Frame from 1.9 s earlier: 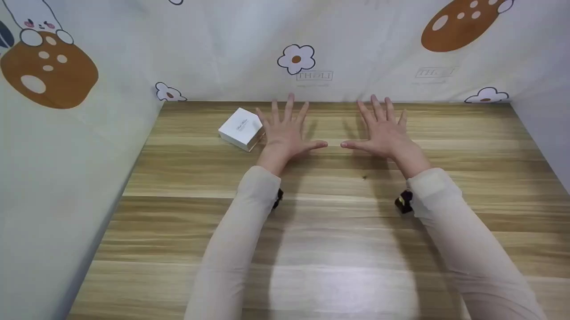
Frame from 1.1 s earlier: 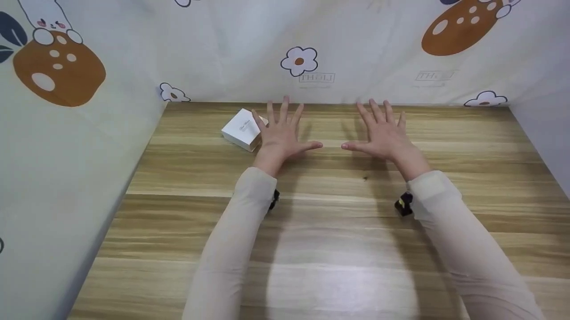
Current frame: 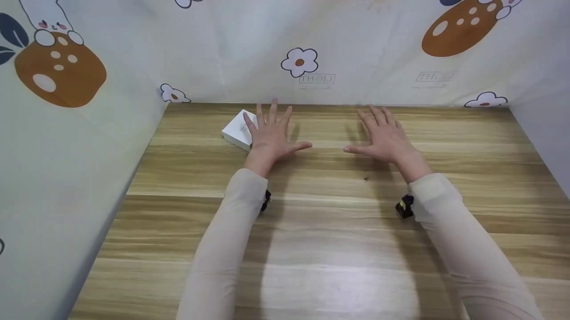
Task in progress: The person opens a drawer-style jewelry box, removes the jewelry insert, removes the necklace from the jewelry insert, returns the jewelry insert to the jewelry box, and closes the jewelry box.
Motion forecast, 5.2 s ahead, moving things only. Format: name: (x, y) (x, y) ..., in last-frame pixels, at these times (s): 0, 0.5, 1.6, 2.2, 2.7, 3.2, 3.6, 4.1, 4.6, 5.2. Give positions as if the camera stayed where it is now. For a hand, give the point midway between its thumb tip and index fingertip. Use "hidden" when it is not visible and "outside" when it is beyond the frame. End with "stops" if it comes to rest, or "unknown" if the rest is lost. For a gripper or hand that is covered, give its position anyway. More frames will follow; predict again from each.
white drawer-style jewelry box: (239, 131) (239, 131) (253, 126) (253, 128) (254, 128) (260, 133) (264, 135) (272, 137) (281, 139) (292, 139)
left hand: (298, 128) (286, 126) (256, 124) (249, 128) (250, 130) (253, 134) (255, 136) (261, 138) (266, 140) (275, 141)
right hand: (349, 132) (349, 134) (351, 136) (353, 138) (351, 140) (350, 141) (348, 141) (348, 141) (346, 142) (341, 143)

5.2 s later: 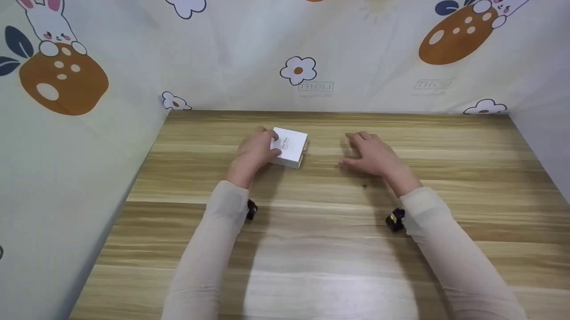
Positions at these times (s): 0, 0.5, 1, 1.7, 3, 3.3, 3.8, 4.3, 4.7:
white drawer-style jewelry box: (289, 147) (299, 148) (309, 147) (315, 147) stops
left hand: (275, 148) (284, 149) (294, 150) (304, 150) (314, 150) stops
right hand: (340, 150) (335, 151) stops

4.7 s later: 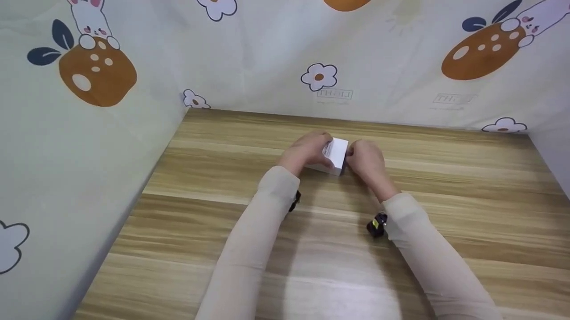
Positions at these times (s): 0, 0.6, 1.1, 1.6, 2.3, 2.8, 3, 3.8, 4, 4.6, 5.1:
right hand: (347, 162) (347, 162) (347, 163) (348, 161) (352, 164) (353, 162) (353, 163) (355, 162) (356, 162) (357, 163) (361, 163)

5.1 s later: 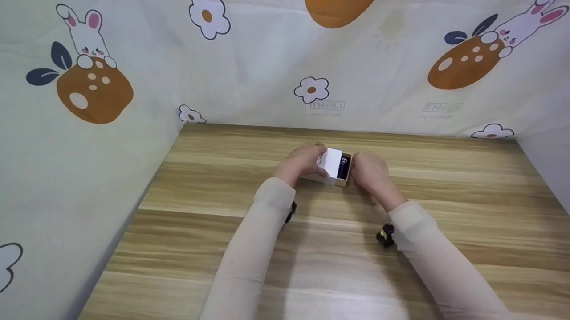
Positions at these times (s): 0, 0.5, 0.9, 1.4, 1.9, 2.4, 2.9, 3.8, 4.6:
right hand: (355, 172) (357, 172) (358, 171) (360, 174) (363, 173) (365, 174) (367, 175) (369, 176) (372, 176)

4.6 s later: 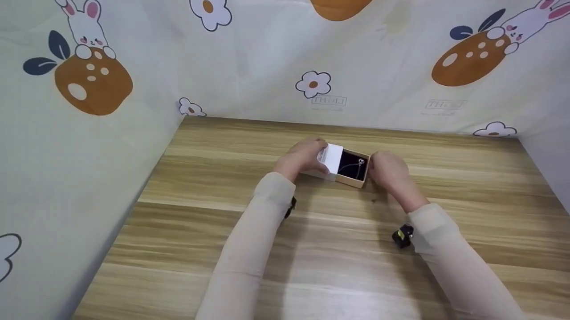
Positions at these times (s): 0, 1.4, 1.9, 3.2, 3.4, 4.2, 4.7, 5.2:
right hand: (372, 172) (376, 174) (373, 172) (347, 167) stops

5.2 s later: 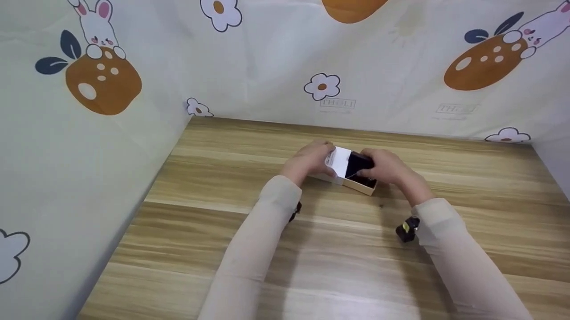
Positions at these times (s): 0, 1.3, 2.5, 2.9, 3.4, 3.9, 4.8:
black foam jewelry insert: (360, 166) (366, 162) (372, 152) (373, 147) (378, 132) (368, 122) (363, 119)
silver pendant necklace: hidden (369, 177) (369, 170) (366, 163) (368, 141) (349, 137) (341, 124)
left hand: (332, 166) (332, 166) (332, 166) (332, 166) (331, 166) (331, 165) (334, 124)
right hand: (355, 170) (363, 163) (369, 150) (370, 144) (375, 132) (365, 128) (358, 130)

